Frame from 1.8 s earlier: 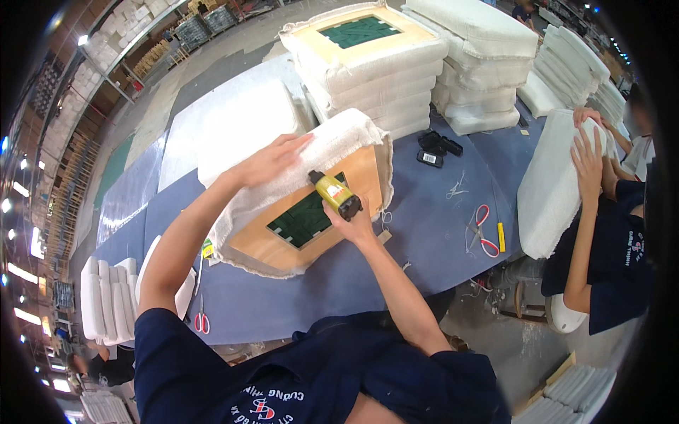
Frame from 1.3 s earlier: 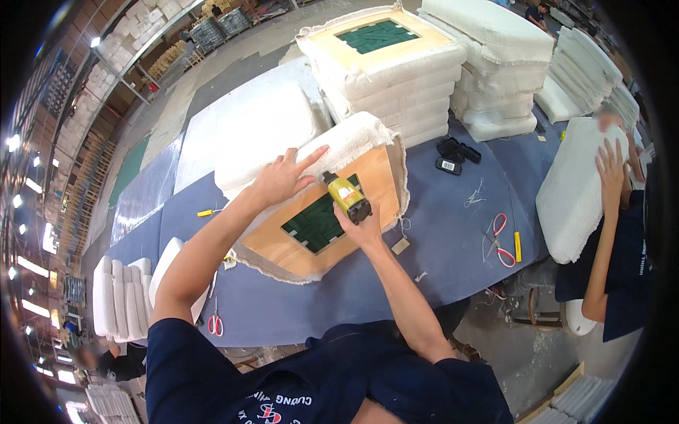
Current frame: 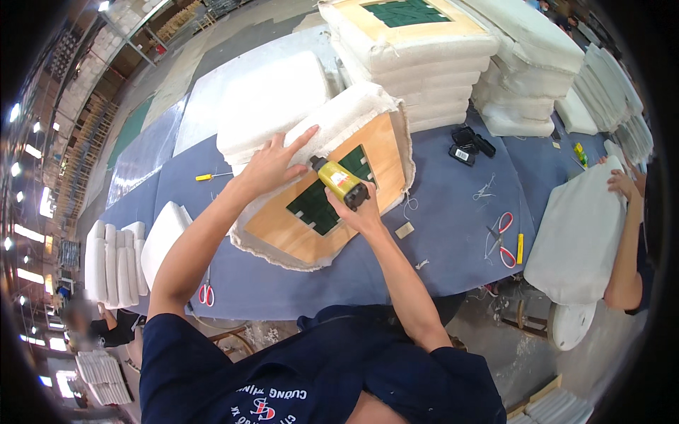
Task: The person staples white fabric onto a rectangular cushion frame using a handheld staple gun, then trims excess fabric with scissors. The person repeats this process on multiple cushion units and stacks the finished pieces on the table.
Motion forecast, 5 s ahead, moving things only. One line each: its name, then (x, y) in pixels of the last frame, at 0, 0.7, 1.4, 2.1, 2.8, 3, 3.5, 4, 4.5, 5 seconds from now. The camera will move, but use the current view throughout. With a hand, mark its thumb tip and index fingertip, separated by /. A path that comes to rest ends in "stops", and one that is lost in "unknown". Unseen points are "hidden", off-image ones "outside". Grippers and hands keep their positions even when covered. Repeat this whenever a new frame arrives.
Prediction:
white fabric-covered cushion with wooden frame: (320, 180) (319, 181) (319, 177) (318, 177) (313, 180) (313, 179) (314, 180) (311, 183) (337, 189) (401, 234)
yellow and black staple gun: (341, 182) (337, 188) (327, 189) (310, 208) (302, 217) (298, 217) (298, 216) (286, 235) (413, 229) (467, 251)
left hand: (306, 168)/(319, 127) (292, 174)/(302, 139) (275, 173)/(282, 147) (277, 197)/(282, 154) (269, 205)/(269, 159) (266, 201)/(262, 156) (258, 210)/(259, 171) (255, 224)/(253, 169) (289, 260)/(279, 201) (331, 195)/(345, 193)
right hand: (323, 199)/(330, 187) (318, 202)/(325, 194) (316, 203)/(323, 194) (301, 227)/(309, 210) (291, 234)/(301, 215) (289, 238)/(299, 216) (291, 239)/(302, 212) (279, 252)/(285, 223) (395, 230)/(409, 225) (419, 249)/(454, 220)

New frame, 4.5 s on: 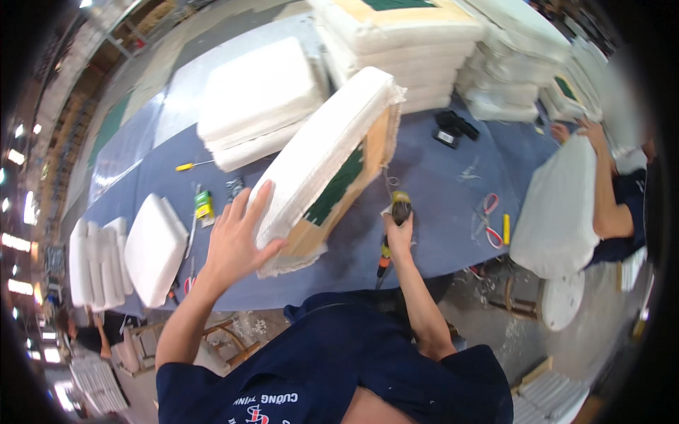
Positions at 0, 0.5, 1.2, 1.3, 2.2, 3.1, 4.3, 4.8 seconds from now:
white fabric-covered cushion with wooden frame: (324, 170) (390, 213) (343, 213) (347, 213) (335, 215) (302, 162) (313, 183) (315, 173)
yellow and black staple gun: (399, 212) (455, 233) stops
left hand: (277, 245)/(265, 183) (316, 178)/(329, 177) (274, 208)/(271, 212) (285, 206)/(276, 213) (274, 209)/(269, 213) (309, 170)/(286, 134) (384, 161)/(364, 119) (382, 144)/(378, 104)
right hand: (381, 213)/(394, 208) (409, 227)/(441, 200) (449, 191)/(460, 181) (474, 158)/(481, 156) (376, 227)/(395, 207) (430, 156)/(421, 169) (387, 169)/(376, 179) (420, 213)/(418, 203)

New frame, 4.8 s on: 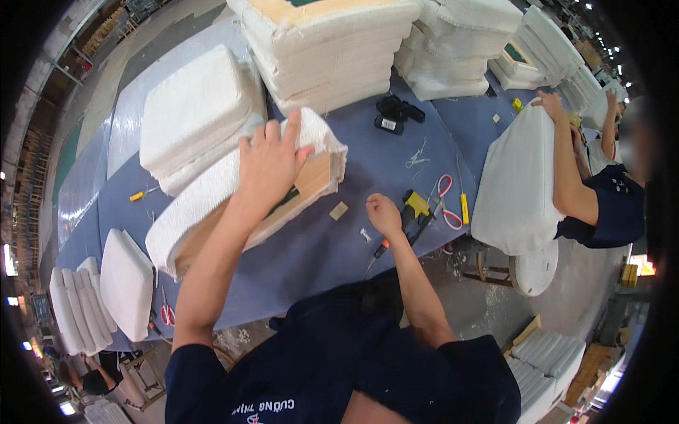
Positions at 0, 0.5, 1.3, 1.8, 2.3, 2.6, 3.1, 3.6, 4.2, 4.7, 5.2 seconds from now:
white fabric-covered cushion with wooden frame: (242, 196) (236, 208) (253, 234) (252, 230) (242, 179) (250, 184) (233, 194) (237, 193) stops
yellow and black staple gun: (414, 215) (414, 215) (414, 215) (414, 215) (414, 215) (411, 215) (337, 154) (320, 153) (281, 176) (303, 146) (288, 159)
small beige card: (338, 211) (357, 202) (325, 165) (322, 162) (365, 183) stops
left hand: (306, 151)/(295, 110) (334, 157)/(293, 109) (334, 203)/(291, 148) (331, 198)/(297, 144) (288, 118)/(283, 85) (293, 115)/(287, 86) (294, 135)/(293, 95) (284, 133)/(289, 91) (237, 118)/(250, 98) (250, 138)/(261, 106) (253, 144)/(267, 110)
right hand: (367, 206)/(364, 196) (357, 201)/(364, 197) (331, 163)/(348, 170) (321, 164)/(340, 169) (380, 205)/(406, 195) (397, 206)/(416, 211) (325, 167)/(325, 153) (308, 160)/(312, 149) (271, 190)/(280, 176) (288, 156)/(292, 145) (276, 168)/(279, 154)

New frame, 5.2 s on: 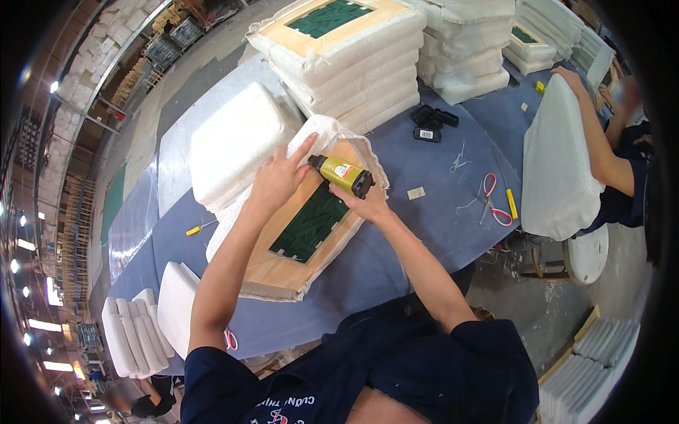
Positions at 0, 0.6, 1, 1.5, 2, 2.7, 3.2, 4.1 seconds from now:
yellow and black staple gun: (343, 176) (328, 202) (331, 181) (323, 202) (305, 217) (303, 211) (300, 228) (290, 240)
left hand: (307, 168)/(315, 135) (282, 171)/(286, 145) (288, 181)/(295, 149) (293, 195)/(297, 154) (265, 191)/(269, 163) (271, 206)/(276, 168) (244, 209)/(249, 185) (261, 233)/(260, 194)
right hand: (331, 187)/(332, 175) (318, 216)/(323, 205) (319, 191)/(320, 182) (314, 215)/(317, 205) (300, 229)/(307, 213) (296, 230)/(302, 207) (296, 245)/(301, 221) (285, 258)/(289, 236)

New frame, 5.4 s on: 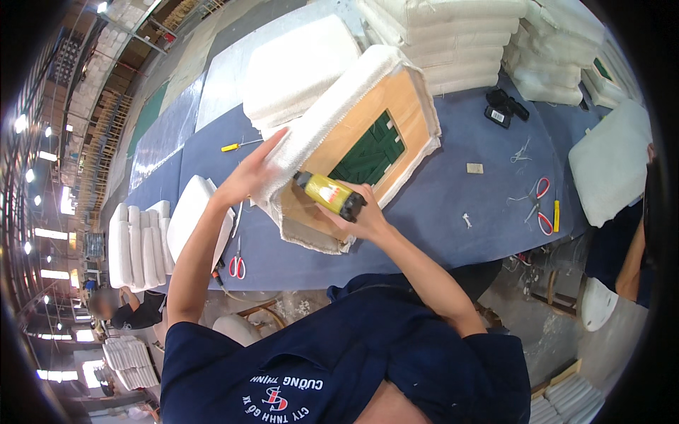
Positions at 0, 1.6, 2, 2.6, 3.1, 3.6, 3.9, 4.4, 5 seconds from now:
white fabric-covered cushion with wooden frame: (350, 148) (389, 176) (404, 191) (413, 179) (382, 204) (371, 193) stops
yellow and black staple gun: (330, 196) (456, 208) (494, 197) stops
smartphone in dark patterned case: hidden (286, 175) (286, 175) (286, 175) (286, 175) (286, 175) (286, 175) (282, 170) (256, 177)
left hand: (284, 170)/(286, 129) (349, 263)/(285, 213) (376, 279)/(325, 239) (376, 262)/(327, 240) (440, 286)/(443, 245) (362, 236)/(343, 220) (327, 216)/(320, 214) (292, 176)/(276, 182) (248, 188)/(264, 174)
right hand: (323, 207)/(328, 190) (436, 217)/(447, 202) (464, 190)/(489, 146) (397, 236)/(363, 215) (472, 208)/(461, 195) (262, 296)/(227, 268) (398, 192)/(391, 169) (414, 191)/(413, 169) (391, 192)/(384, 172)

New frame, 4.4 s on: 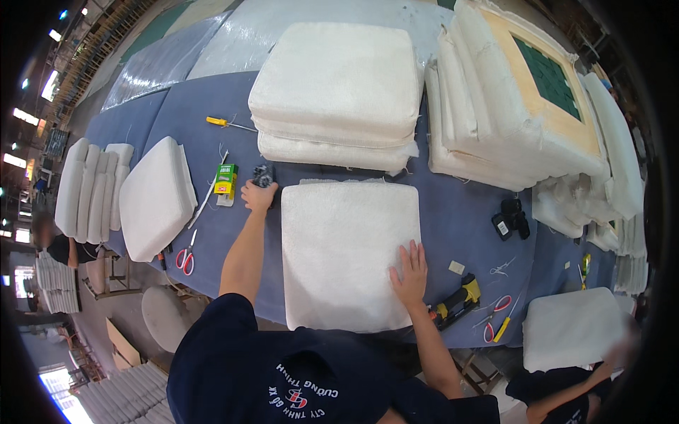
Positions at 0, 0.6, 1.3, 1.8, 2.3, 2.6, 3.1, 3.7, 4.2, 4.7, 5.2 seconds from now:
white fabric-covered cushion with wooden frame: (352, 254) (352, 254) (352, 254) (360, 261) (376, 269) (393, 305) (406, 303) (402, 277) (400, 317) (397, 326) (398, 326)
yellow and black staple gun: (457, 301) (457, 301) (467, 301) (478, 347) stops
small beige card: (456, 267) (456, 267) (456, 267) (456, 267) (456, 267) (456, 267) (456, 267) (479, 259) (502, 249) (484, 266) (480, 268)
smartphone in dark patterned case: (263, 177) (233, 191) (251, 173) (280, 211) stops
left hand: (271, 184)/(251, 180) (219, 188)/(242, 177) (257, 168)/(251, 165) (281, 275)/(276, 262) (268, 261)/(250, 227) (389, 311)/(440, 274) (445, 301)/(488, 287) (477, 262)/(493, 217) (470, 295)/(487, 258) (469, 305)/(492, 274) (469, 302)/(489, 269)
right hand: (392, 269)/(402, 248) (371, 268)/(374, 247) (445, 317)/(455, 305) (411, 286)/(419, 276) (470, 313)/(456, 301) (453, 308)/(430, 295) (469, 282)/(456, 271) (447, 254)/(447, 245) (498, 260)/(494, 267) (494, 281)/(492, 287) (493, 280)/(491, 289)

